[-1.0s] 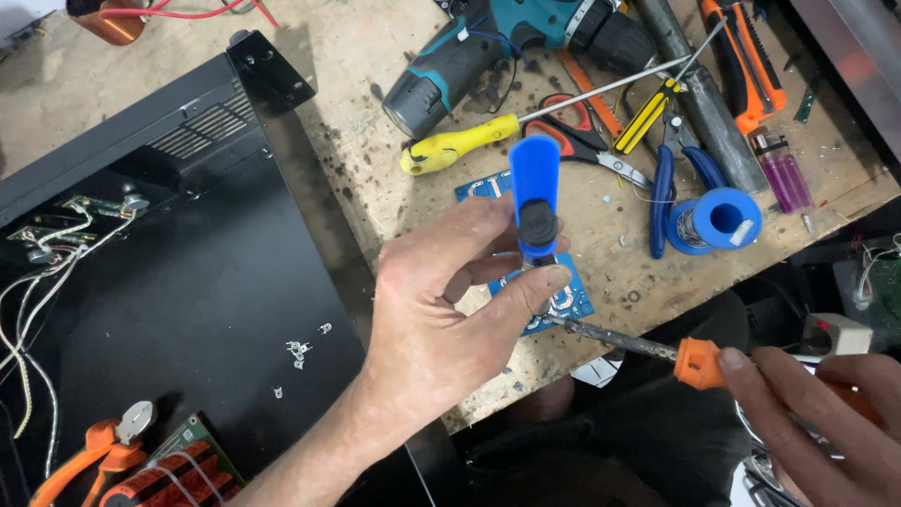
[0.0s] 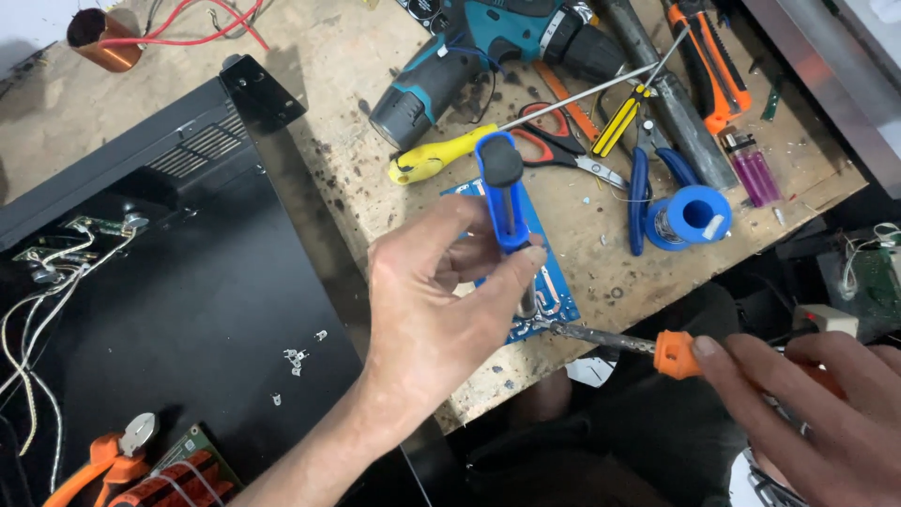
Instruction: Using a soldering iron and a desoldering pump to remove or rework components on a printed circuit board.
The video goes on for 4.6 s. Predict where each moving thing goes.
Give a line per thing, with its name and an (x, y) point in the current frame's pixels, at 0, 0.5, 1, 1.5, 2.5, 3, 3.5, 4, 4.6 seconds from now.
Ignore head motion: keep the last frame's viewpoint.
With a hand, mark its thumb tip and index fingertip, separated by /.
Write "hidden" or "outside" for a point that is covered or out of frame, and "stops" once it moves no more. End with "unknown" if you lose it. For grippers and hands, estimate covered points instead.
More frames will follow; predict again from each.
blue desoldering pump: (512, 232) (310, 225) (346, 240) (441, 193) (488, 219) (507, 226) (519, 230) (512, 229) (433, 218)
orange-handled soldering iron: (677, 353) (713, 344) (686, 354) (675, 352) (672, 355) (672, 356) (671, 355) (676, 353) (688, 352)
left hand: (535, 251)/(530, 240) (260, 202)/(365, 193) (338, 231)/(360, 176) (467, 216)/(454, 153) (512, 253)/(500, 207) (531, 262)/(510, 196) (538, 261)/(531, 212) (527, 248)/(524, 206) (419, 185)/(475, 252)
right hand: (752, 441)/(701, 357) (770, 387)/(749, 329) (725, 405)/(705, 342) (715, 400)/(696, 340) (726, 390)/(692, 343) (733, 389)/(696, 345) (736, 386)/(696, 346) (738, 403)/(705, 341) (738, 409)/(709, 343)

